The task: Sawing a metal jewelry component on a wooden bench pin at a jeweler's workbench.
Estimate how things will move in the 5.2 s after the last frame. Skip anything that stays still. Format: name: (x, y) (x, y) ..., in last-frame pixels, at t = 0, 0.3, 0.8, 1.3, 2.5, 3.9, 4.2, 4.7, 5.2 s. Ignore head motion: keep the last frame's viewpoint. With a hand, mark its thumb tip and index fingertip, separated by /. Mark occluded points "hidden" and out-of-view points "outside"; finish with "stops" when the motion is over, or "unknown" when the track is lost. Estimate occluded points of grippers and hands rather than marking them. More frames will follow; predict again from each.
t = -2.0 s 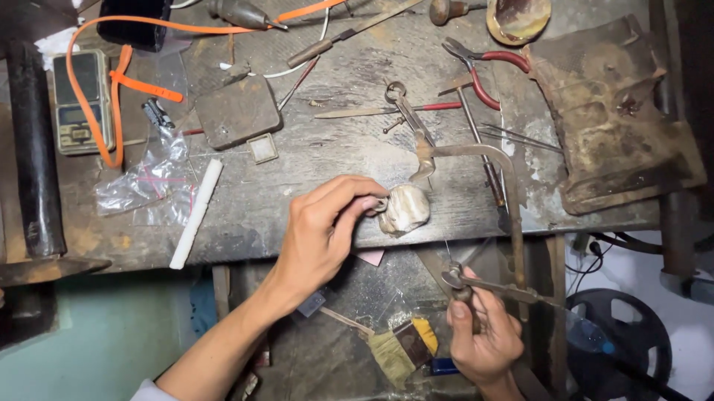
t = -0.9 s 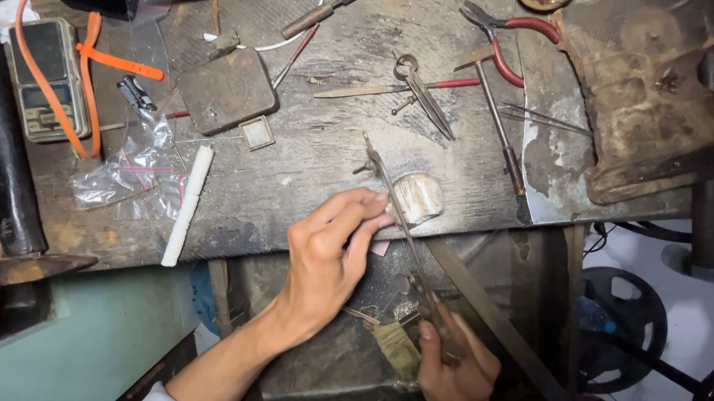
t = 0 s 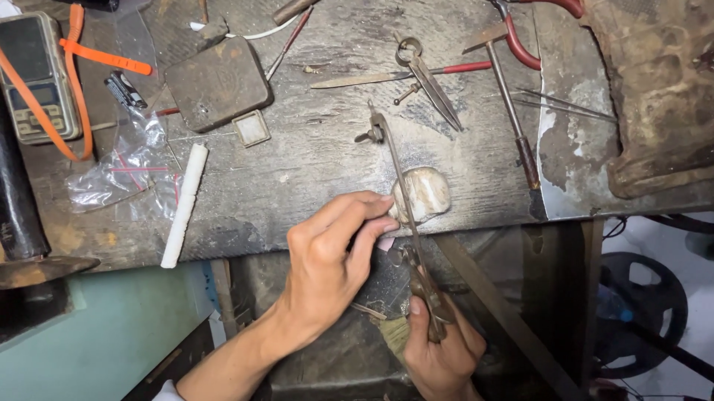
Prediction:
jeweler's saw: (411, 217) (411, 219) (412, 220) (416, 226) (435, 258) (471, 249) (428, 234) (413, 223) (459, 218)
left hand: (391, 218)/(389, 207) (389, 216)/(382, 226) (389, 218)/(391, 213) (388, 216)/(387, 223) (391, 217)/(384, 226) (388, 206)/(389, 213) (385, 202)/(391, 202) (392, 201)/(390, 211) (395, 200)/(385, 216)
right hand: (415, 298)/(419, 282) (414, 299)/(418, 283) (412, 302)/(416, 289) (412, 305)/(419, 290) (423, 337)/(423, 315) (457, 329)/(463, 302) (444, 312)/(450, 301) (442, 302)/(445, 284) (445, 302)/(444, 287)

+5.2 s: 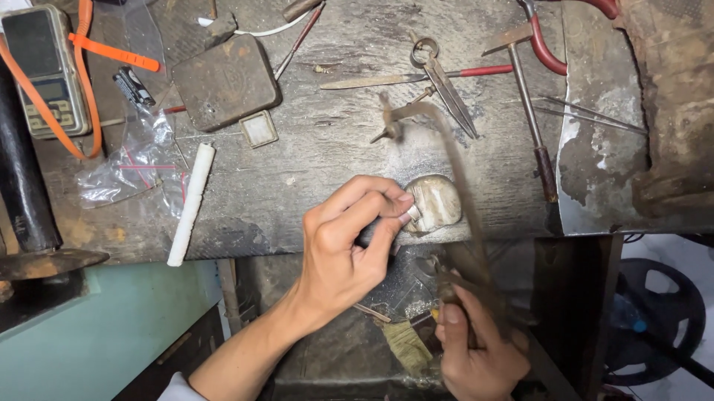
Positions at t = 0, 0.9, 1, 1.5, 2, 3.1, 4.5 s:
jeweler's saw: (473, 221) (483, 228) (478, 229) (466, 221) (462, 261) (432, 238) (428, 234)
right hand: (454, 307)/(454, 290) (451, 312)/(452, 296) (448, 309)/(448, 294) (444, 306)/(444, 291) (454, 332)/(451, 316) (450, 330)/(459, 318) (453, 321)/(454, 301)

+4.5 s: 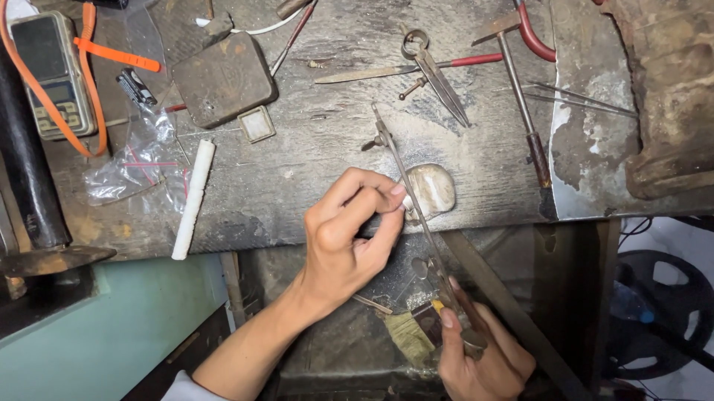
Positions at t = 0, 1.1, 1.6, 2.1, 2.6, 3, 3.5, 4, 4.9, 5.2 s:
jeweler's saw: (424, 223) (426, 230) (441, 244) (429, 228) (497, 221) (499, 228) (331, 288) (430, 226) (486, 214) (454, 233)
small silver ring: (405, 200) (402, 202) (407, 204) (407, 201) (362, 198) (362, 198) (362, 198) (362, 198) (418, 197) (420, 207)
white wax stick: (194, 199) (194, 199) (194, 199) (194, 199) (194, 199) (169, 181) (356, 274) (359, 274) (220, 186) (220, 186)
left hand: (400, 195)/(388, 212) (399, 193)/(386, 219) (402, 194)/(389, 220) (402, 194)/(390, 217) (354, 194)/(369, 165) (179, 187)/(167, 170) (348, 285)/(361, 257) (347, 283)/(363, 261) (424, 207)/(416, 185) (422, 214)/(412, 208)
right hand: (449, 306)/(450, 288) (458, 310)/(452, 294) (459, 325)/(452, 319) (454, 308)/(452, 305) (492, 312)/(499, 297) (451, 325)/(460, 303) (418, 322)/(421, 314) (423, 336)/(422, 310) (462, 314)/(461, 294) (460, 302)/(470, 285)

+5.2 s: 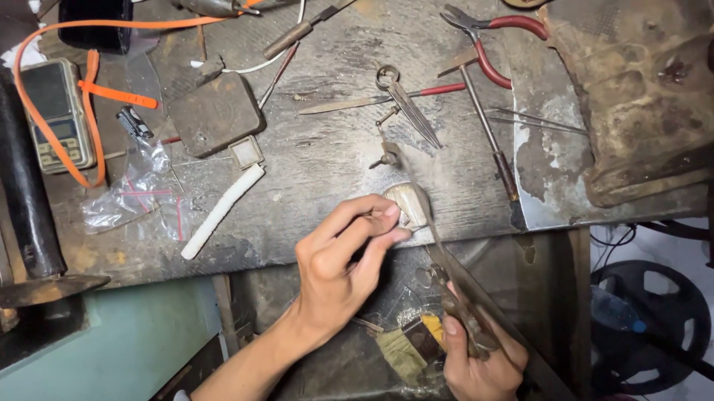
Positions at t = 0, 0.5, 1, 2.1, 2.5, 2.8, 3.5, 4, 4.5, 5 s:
jeweler's saw: (440, 245) (422, 237) (413, 236) (424, 235) (431, 246) (425, 234) (426, 243) (429, 237) (436, 248) (428, 234)
left hand: (403, 227)/(393, 222) (403, 221)/(400, 209) (393, 220)/(392, 223) (393, 220)/(394, 221) (391, 217)/(390, 223) (393, 216)/(387, 230) (392, 216)/(386, 226) (392, 216)/(386, 225) (391, 221)/(392, 215) (392, 215)/(386, 226)
right hand: (448, 311)/(458, 294) (448, 306)/(453, 289) (445, 303)/(445, 289) (445, 306)/(447, 291) (450, 314)/(449, 302) (444, 305)/(444, 288) (443, 315)/(443, 302) (439, 310)/(441, 301) (446, 317)/(445, 309) (441, 303)/(442, 288)

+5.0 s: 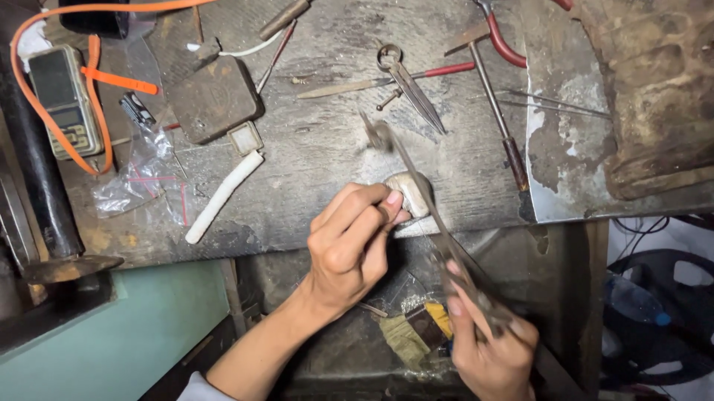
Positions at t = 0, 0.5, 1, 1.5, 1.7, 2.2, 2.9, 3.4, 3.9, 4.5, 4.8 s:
jeweler's saw: (440, 223) (449, 235) (446, 215) (455, 247) (446, 216) (453, 247) (446, 219) (444, 220) (454, 243) (451, 228) (447, 231)
right hand: (452, 295)/(452, 279) (454, 304)/(451, 290) (441, 294)/(443, 275) (456, 316)/(449, 304) (440, 296)/(442, 276) (459, 317)/(453, 309) (453, 303)/(454, 286) (451, 297)/(452, 276) (465, 314)/(462, 297) (465, 306)/(465, 288) (469, 307)/(466, 288)

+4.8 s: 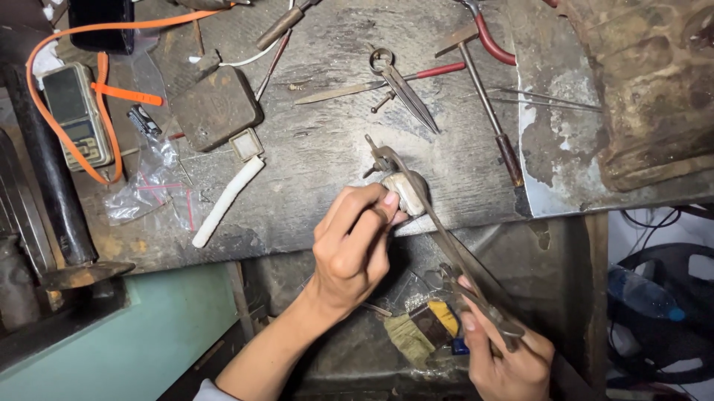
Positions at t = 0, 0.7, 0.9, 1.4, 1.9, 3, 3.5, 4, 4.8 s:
jeweler's saw: (444, 234) (448, 235) (440, 222) (431, 207) (434, 218) (447, 234) (436, 225) (430, 216) (570, 117)
small silver ring: (396, 208) (393, 205) (393, 206) (394, 207) (391, 206) (392, 206) (393, 205) (393, 202) (414, 228)
left hand: (392, 207)/(390, 211) (393, 205)/(386, 210) (391, 204)/(384, 213) (391, 206)/(387, 209) (392, 204)/(383, 211) (390, 205)/(384, 212) (391, 204)/(384, 212) (391, 202)/(383, 213) (416, 238)/(414, 212)
right hand: (467, 310)/(464, 291) (467, 308)/(465, 291) (458, 301)/(457, 279) (455, 286)/(453, 266) (453, 296)/(452, 275) (466, 305)/(466, 289) (463, 295)/(461, 277) (460, 285)/(456, 271) (458, 237)/(477, 208)

